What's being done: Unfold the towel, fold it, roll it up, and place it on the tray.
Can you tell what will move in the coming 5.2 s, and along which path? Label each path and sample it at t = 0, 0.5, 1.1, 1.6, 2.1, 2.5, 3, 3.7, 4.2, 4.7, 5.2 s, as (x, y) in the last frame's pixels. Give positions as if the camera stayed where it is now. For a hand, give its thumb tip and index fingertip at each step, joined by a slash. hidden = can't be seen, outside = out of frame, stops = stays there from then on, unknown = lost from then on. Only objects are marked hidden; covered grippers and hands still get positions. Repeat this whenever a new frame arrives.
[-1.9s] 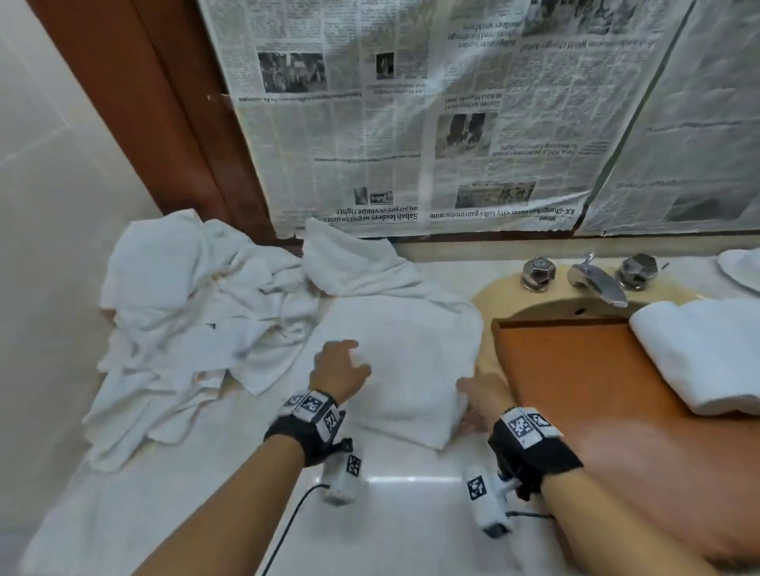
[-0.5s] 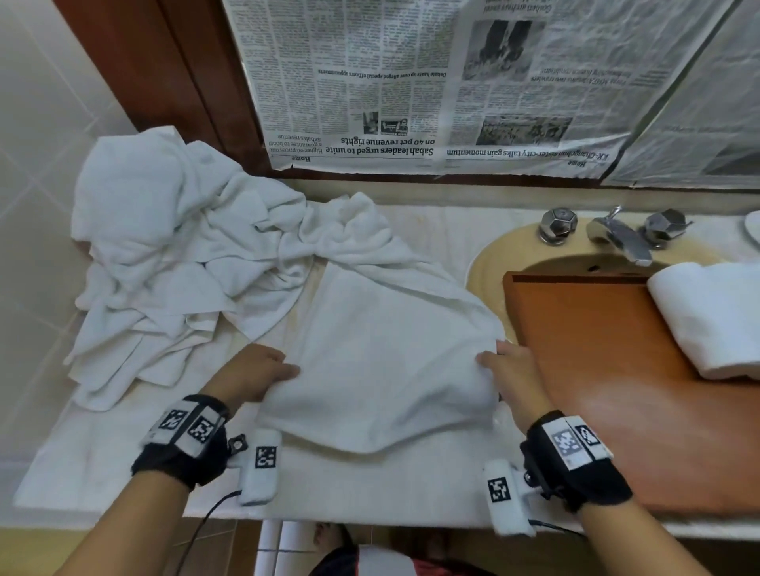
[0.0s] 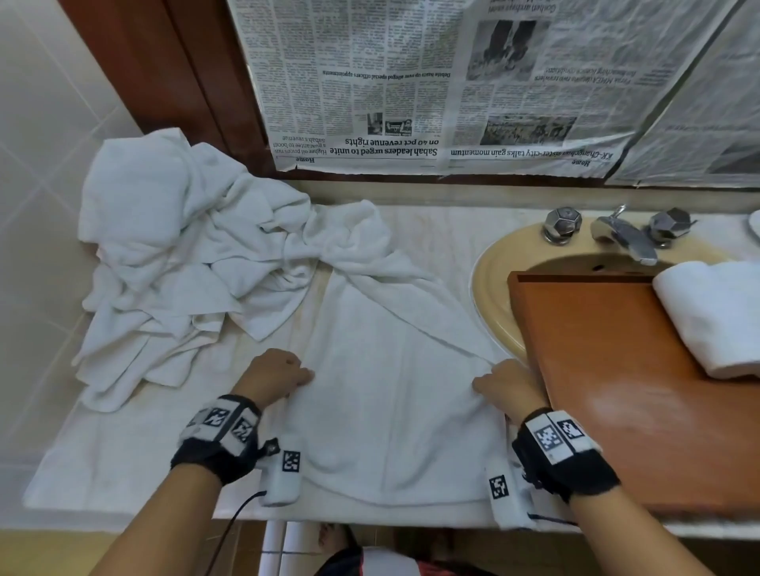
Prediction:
white towel: (389, 374) (381, 386) (363, 402) (383, 414) (388, 419) (371, 430) (388, 420) (384, 284) (383, 360) (373, 369) (391, 375)
left hand: (310, 374)/(291, 378) (323, 363)/(306, 366) (324, 367)/(306, 377) (305, 387)/(289, 396) (298, 391)/(289, 396) (257, 413)/(248, 404) (365, 353)/(361, 355) (281, 93)/(285, 105) (294, 335)/(280, 313) (279, 390)/(257, 404) (306, 412)/(277, 426)
right hand: (481, 385)/(489, 387) (463, 365)/(455, 357) (383, 384)/(391, 351) (450, 308)/(453, 311) (454, 342)/(468, 320) (457, 362)/(468, 363) (411, 339)/(413, 348) (523, 133)/(509, 134) (464, 345)/(483, 347) (474, 410)/(481, 412) (466, 422)/(478, 421)

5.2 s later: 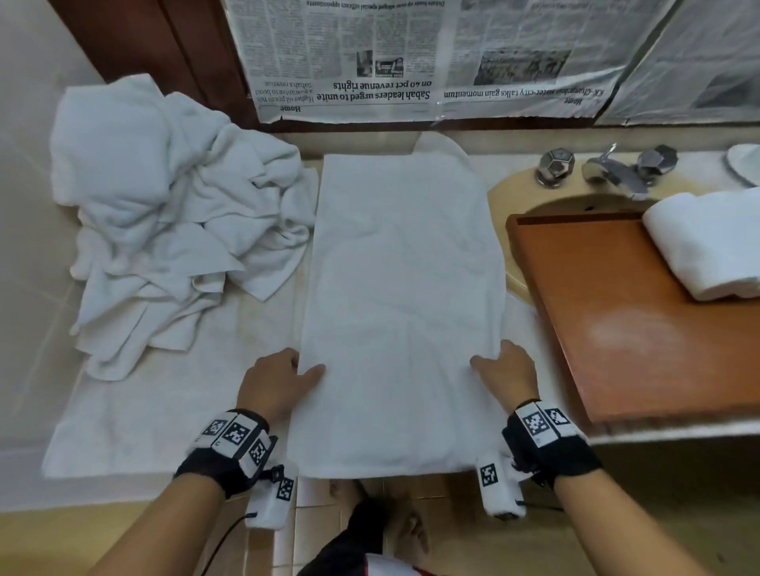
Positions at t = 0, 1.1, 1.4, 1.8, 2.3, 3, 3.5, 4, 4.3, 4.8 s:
white towel: (401, 321) (404, 333) (395, 350) (403, 348) (407, 347) (409, 360) (407, 311) (404, 310) (403, 316) (401, 322)
left hand: (321, 362)/(293, 377) (313, 398)/(288, 412) (296, 427)/(269, 433) (314, 405)/(286, 407) (331, 351)/(311, 354) (334, 287)/(320, 303) (320, 191)/(320, 202) (370, 262)/(352, 224) (367, 282)/(351, 252) (296, 218)/(296, 199)
right hand: (476, 359)/(487, 358) (493, 393)/(505, 397) (488, 396)/(504, 387) (501, 384)/(525, 378) (497, 335)/(512, 338) (475, 286)/(486, 288) (488, 194)/(482, 214) (443, 231)/(456, 211) (424, 265)/(428, 235) (421, 268)/(426, 235)

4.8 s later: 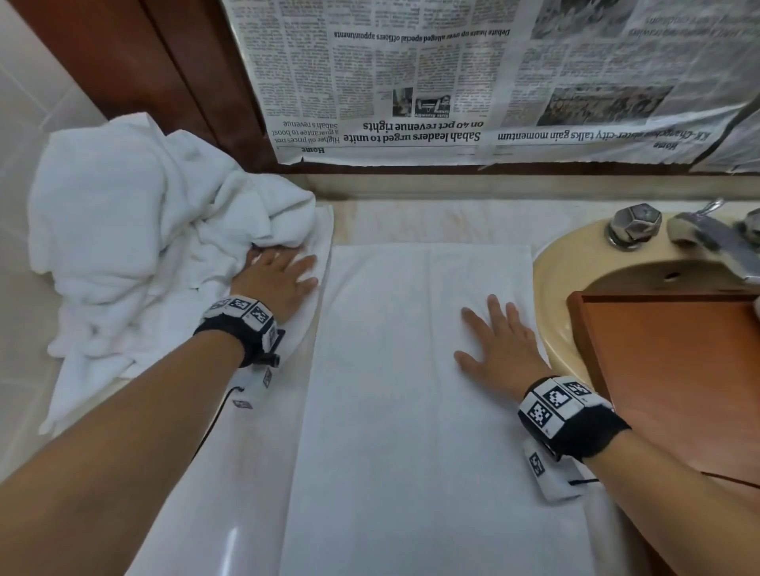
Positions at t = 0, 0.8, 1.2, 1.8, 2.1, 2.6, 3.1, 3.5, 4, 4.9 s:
white towel: (430, 416) (426, 384) (429, 356) (430, 344) (426, 360) (426, 393) (435, 425) (440, 431) (438, 421) (438, 400)
left hand: (312, 281)/(314, 254) (356, 281)/(354, 251) (360, 257)/(357, 229) (365, 247)/(363, 220) (368, 245)/(364, 221) (389, 329)/(386, 291) (385, 446)/(366, 391) (371, 513)/(350, 442) (366, 480)/(350, 437) (577, 405)/(538, 391)
right hand: (458, 350)/(466, 306) (466, 293)/(484, 254) (464, 275)/(482, 239) (464, 262)/(487, 215) (453, 312)/(476, 275) (465, 362)/(481, 321) (481, 444)/(488, 388) (486, 518)/(495, 450) (496, 511)/(493, 457) (540, 256)/(550, 262)

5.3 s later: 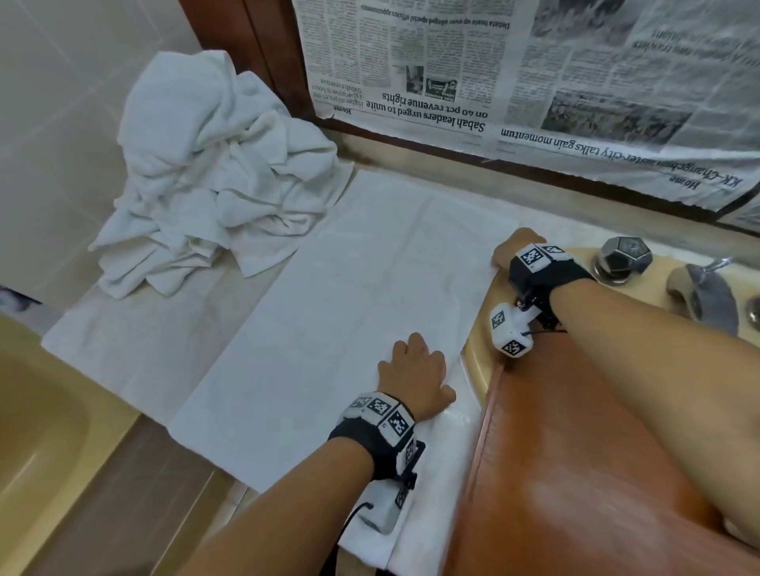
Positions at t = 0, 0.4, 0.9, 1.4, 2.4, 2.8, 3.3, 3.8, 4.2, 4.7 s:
white towel: (350, 333) (350, 324) (318, 340) (322, 347) (352, 307) (354, 305) (354, 303) (353, 308) (328, 333) (317, 350)
left hand: (448, 387)/(436, 375) (427, 328)/(412, 333) (268, 321)/(266, 323) (276, 322)/(272, 323) (315, 256)/(312, 268) (317, 252)/(312, 264) (320, 254)/(311, 262) (326, 265)/(313, 268) (282, 319)/(277, 315) (262, 391)/(244, 392)
right hand: (503, 263)/(510, 264) (494, 195)/(499, 199) (330, 265)/(348, 253) (338, 290)/(353, 271) (405, 211)/(426, 206) (423, 204)/(424, 208) (411, 208)/(420, 193) (353, 260)/(359, 225) (345, 255)/(359, 229) (321, 336)/(342, 295)

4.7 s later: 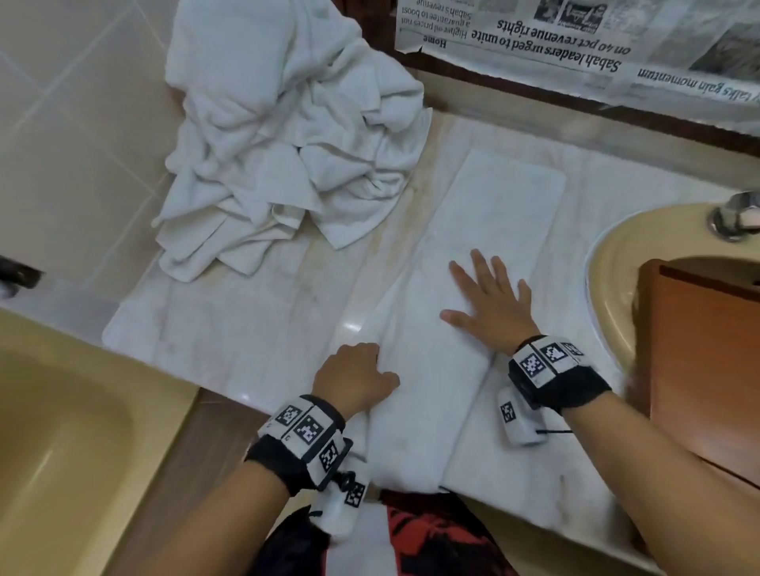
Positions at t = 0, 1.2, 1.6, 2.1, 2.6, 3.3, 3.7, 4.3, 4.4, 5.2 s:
white towel: (445, 327) (439, 304) (449, 296) (436, 291) (430, 294) (438, 299) (442, 295) (447, 286) (447, 284) (467, 255)
left hand: (394, 374)/(378, 378) (379, 350)/(371, 343) (403, 336)/(399, 305) (305, 393)/(327, 383) (356, 330)/(336, 309) (384, 267)/(385, 270) (387, 285)/(377, 285) (345, 300)/(335, 303) (342, 299)/(331, 298) (354, 316)/(319, 306)
right hand: (441, 311)/(452, 264) (436, 302)/(462, 261) (460, 264)/(488, 230) (463, 258)/(489, 225) (455, 274)/(482, 238) (433, 276)/(448, 235) (465, 259)/(473, 220) (413, 301)/(420, 263) (414, 298)/(422, 261) (423, 275)/(437, 235)

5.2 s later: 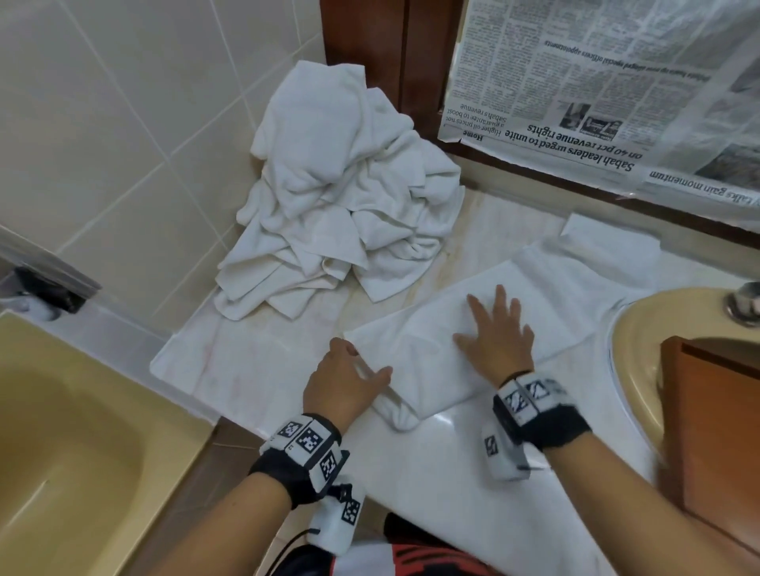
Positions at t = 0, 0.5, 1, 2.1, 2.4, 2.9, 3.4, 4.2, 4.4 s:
white towel: (499, 318) (508, 319) (514, 320) (511, 323) (493, 330) (490, 328) (464, 335) (495, 366) (508, 367)
left hand: (390, 366)/(357, 353) (416, 416)/(400, 391) (388, 379)/(388, 385) (437, 348)/(443, 310) (427, 360)/(427, 321) (411, 369)/(414, 326) (355, 395)/(379, 351) (405, 452)/(424, 402) (429, 460)/(446, 406)
right hand: (454, 333)/(468, 297) (438, 344)/(462, 311) (436, 346)/(467, 316) (425, 376)/(452, 331) (441, 370)/(447, 328) (481, 345)/(486, 309) (416, 395)/(439, 348) (470, 475)/(488, 463) (460, 482)/(488, 461)

